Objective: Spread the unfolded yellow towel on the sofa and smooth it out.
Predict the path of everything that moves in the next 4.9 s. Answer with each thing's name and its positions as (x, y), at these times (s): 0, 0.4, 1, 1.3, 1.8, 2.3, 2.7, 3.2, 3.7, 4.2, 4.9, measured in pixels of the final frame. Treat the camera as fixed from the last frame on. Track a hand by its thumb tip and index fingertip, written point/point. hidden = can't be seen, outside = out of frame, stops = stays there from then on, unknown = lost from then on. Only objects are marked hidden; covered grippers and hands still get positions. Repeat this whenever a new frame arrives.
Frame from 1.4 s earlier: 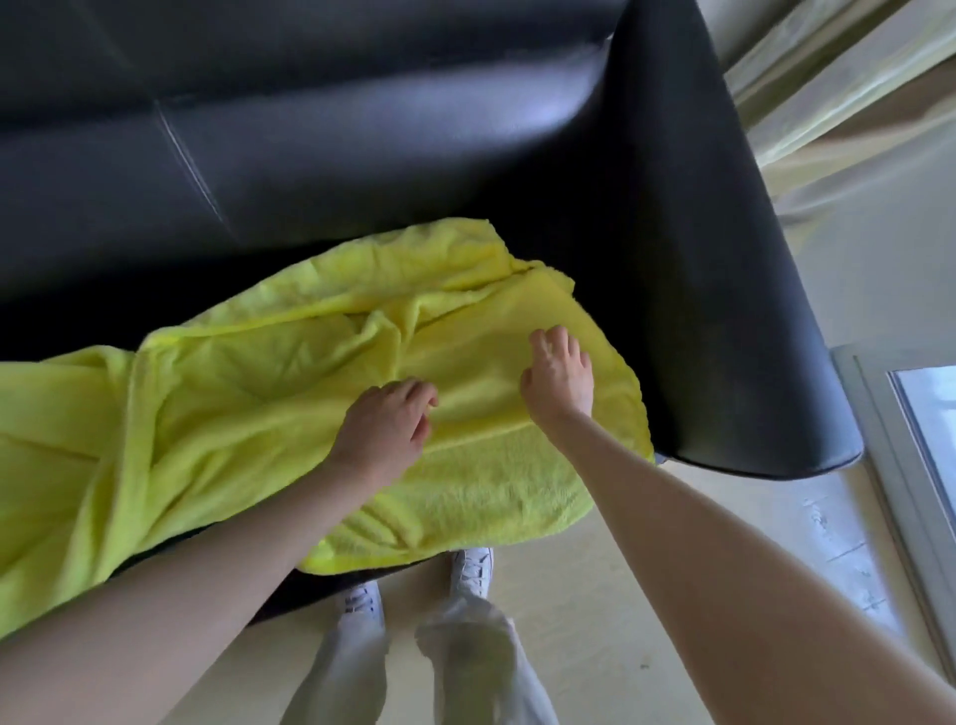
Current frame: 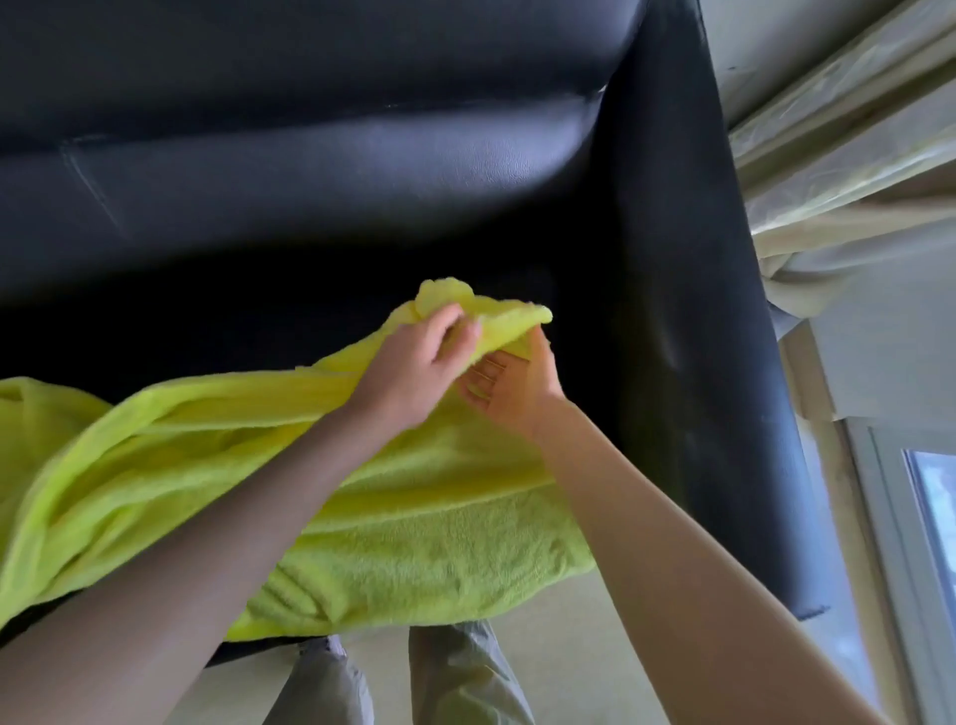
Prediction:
yellow towel: (254, 448) (235, 494) (264, 531) (274, 540) (288, 522) (328, 551) (346, 532) (350, 498) (337, 508) (340, 509) (351, 503)
left hand: (478, 320)/(461, 343) (485, 473)/(477, 475) (449, 569)/(460, 545) (435, 592)/(453, 562) (464, 546)/(480, 537) (496, 381)/(492, 361) (502, 312)/(497, 308) (489, 313)/(538, 276) (524, 349)/(525, 323) (525, 288)/(529, 276) (554, 269)/(529, 257)
right hand: (527, 316)/(461, 344) (519, 413)/(494, 433) (632, 570)/(628, 552) (588, 586)/(583, 572) (580, 579)/(600, 590) (569, 506)/(587, 494) (575, 487)/(584, 478) (592, 480)/(605, 490) (613, 534)/(618, 535) (609, 575)/(610, 573) (591, 555)/(598, 557)

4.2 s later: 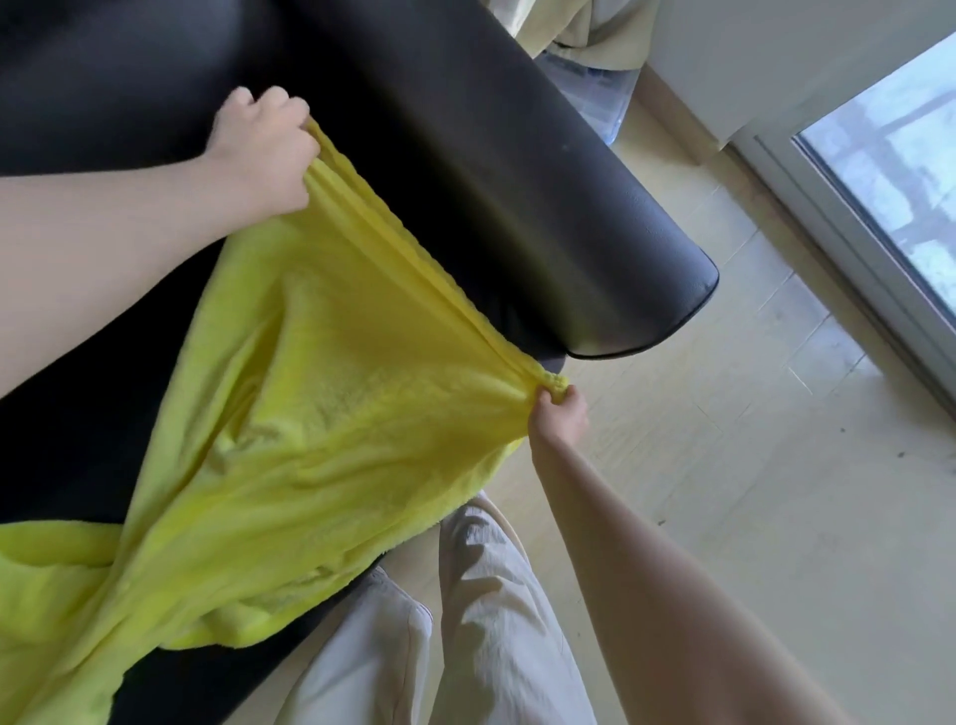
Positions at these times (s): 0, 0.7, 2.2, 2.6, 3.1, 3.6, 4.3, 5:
yellow towel: (254, 478) (260, 467) (241, 477) (264, 458) (282, 444) (228, 443) (134, 550) (136, 550)
left hand: (288, 173)/(289, 160) (306, 136)/(280, 141) (301, 171)/(303, 151) (247, 86)/(256, 88) (352, 183)/(320, 117) (351, 320)/(349, 294) (267, 557)/(272, 558) (187, 574)/(197, 565)
right hand: (551, 390)/(556, 389) (529, 385)/(538, 383) (555, 397)/(556, 390) (529, 386)/(544, 379) (543, 355)/(551, 358) (489, 381)/(497, 408) (396, 461)/(395, 472) (403, 461)/(412, 453)

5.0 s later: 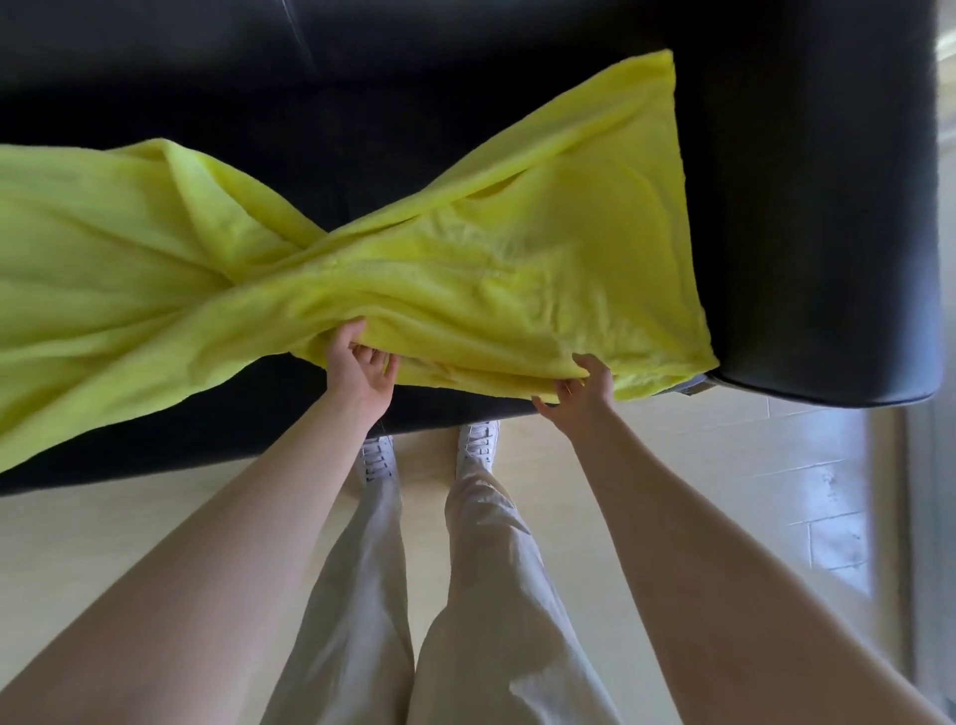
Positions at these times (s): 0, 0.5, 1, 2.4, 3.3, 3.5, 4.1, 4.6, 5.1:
yellow towel: (344, 277) (342, 284) (339, 286) (312, 297) (288, 289) (285, 285) (264, 209) (265, 200) (311, 231)
left hand: (370, 321)/(375, 320) (379, 366)/(370, 377) (365, 364)/(350, 396) (332, 368)/(332, 388) (271, 200)/(293, 191) (281, 222)/(281, 215) (124, 87)/(122, 99) (367, 280)/(353, 243) (395, 307)/(393, 285)
right hand: (564, 359)/(560, 360) (579, 351)/(591, 363) (640, 350)/(639, 383) (572, 375)/(581, 393) (417, 183)/(409, 170) (413, 173)/(409, 178) (505, 62)/(498, 61) (508, 123)/(518, 112) (612, 267)/(641, 266)

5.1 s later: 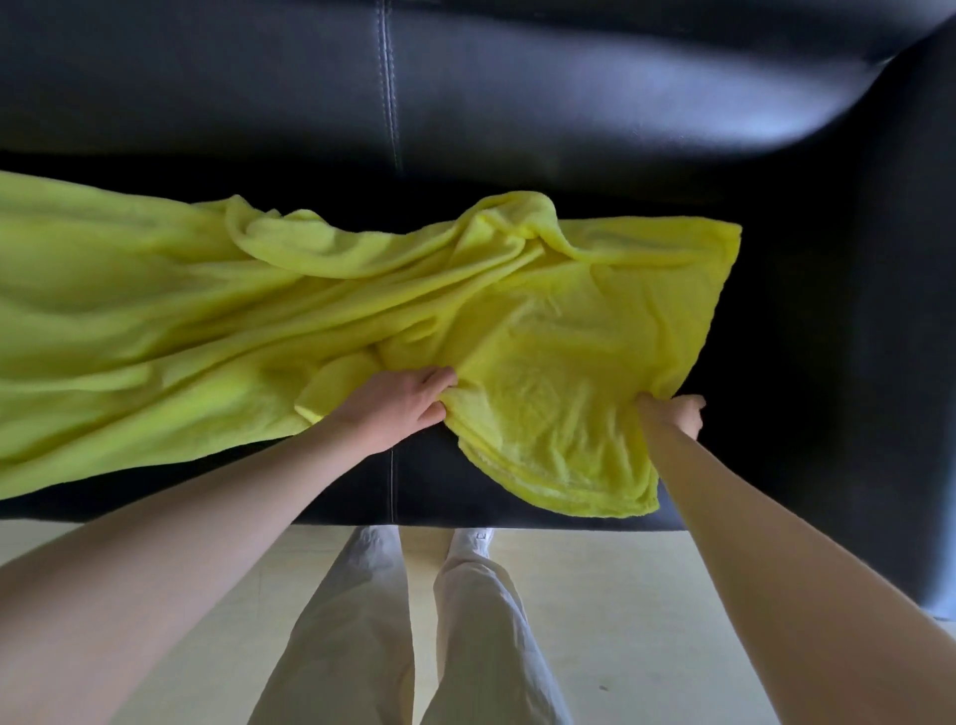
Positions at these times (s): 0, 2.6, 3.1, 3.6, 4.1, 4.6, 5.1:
yellow towel: (366, 321) (265, 236) (304, 289) (342, 301) (377, 349) (443, 349) (454, 362)
left hand: (433, 412)/(436, 391) (321, 350)/(310, 325) (305, 367)/(318, 378) (303, 389)/(315, 380) (325, 462)/(324, 480) (484, 463)/(483, 479) (489, 512)/(488, 525)
right hand: (651, 403)/(679, 406) (566, 264)/(565, 273) (611, 386)/(603, 398) (698, 386)/(687, 370) (747, 471)/(774, 451) (704, 482)/(705, 479) (690, 505)/(671, 475)

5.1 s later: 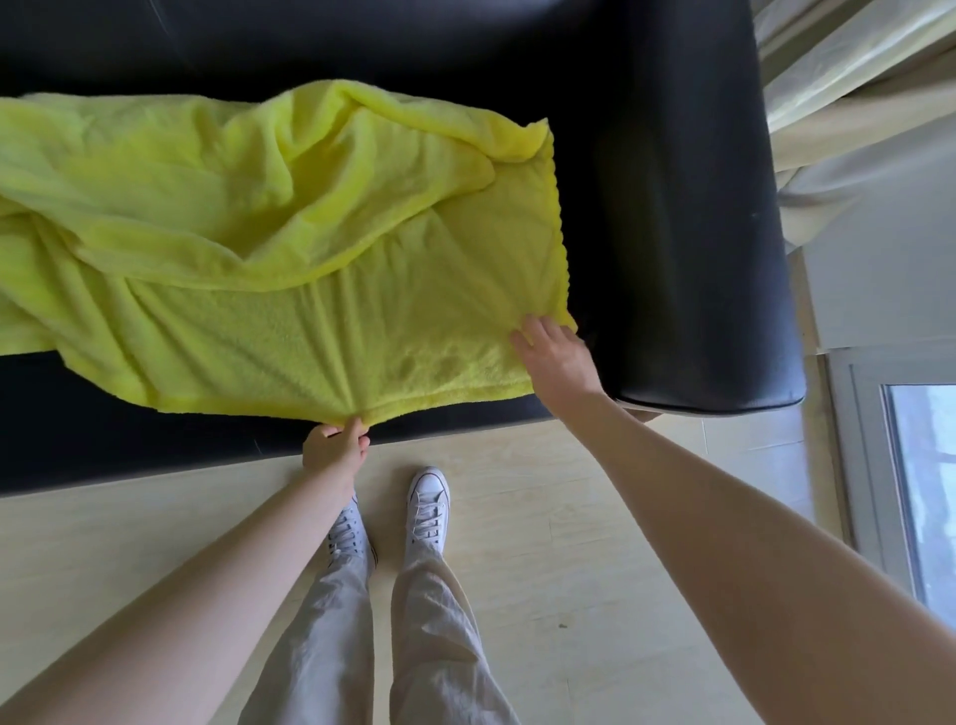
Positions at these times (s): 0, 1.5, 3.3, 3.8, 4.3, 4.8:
yellow towel: (276, 254) (254, 262) outside outside (32, 297) (76, 292)
left hand: (358, 419)/(353, 428) (400, 427)/(393, 448) outside unknown
right hand: (557, 376)/(533, 349) (472, 381)/(464, 332) (123, 397)/(122, 396) unknown

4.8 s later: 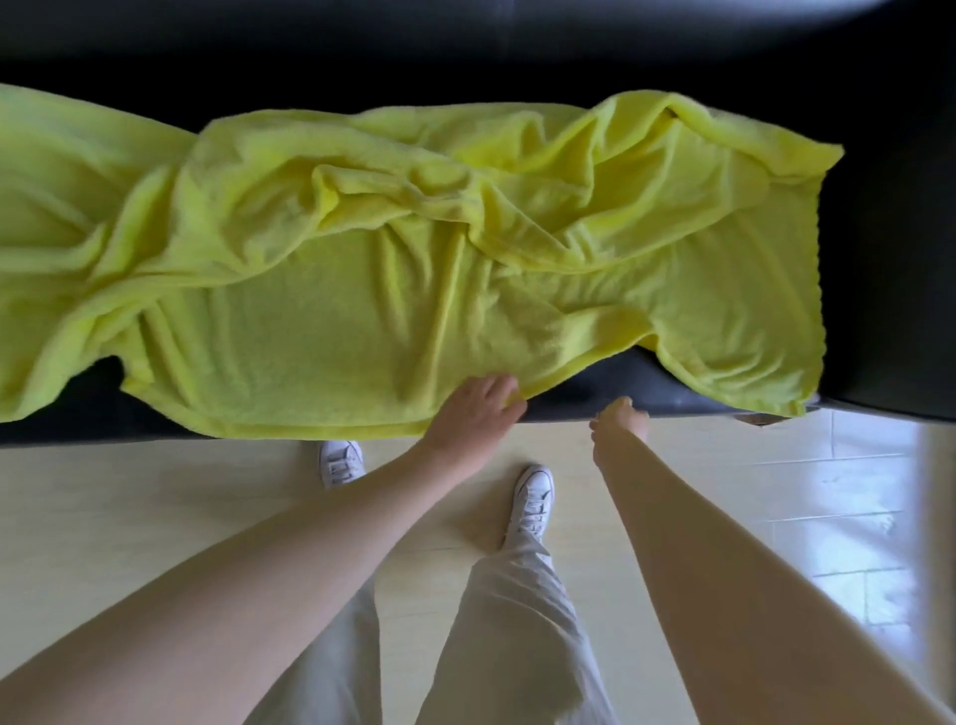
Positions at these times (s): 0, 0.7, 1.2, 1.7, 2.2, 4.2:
yellow towel: (396, 262) (517, 271) (540, 274) (523, 275) (478, 228) hidden
left hand: (486, 435)/(512, 412) (569, 436)/(568, 425) (605, 384)/(613, 334) (606, 359)/(604, 306) (554, 222)/(552, 190) unknown
right hand: (620, 398)/(610, 405) (715, 429)/(718, 425) (783, 375)/(801, 339) (779, 329)/(790, 308) (719, 129)/(713, 104) unknown

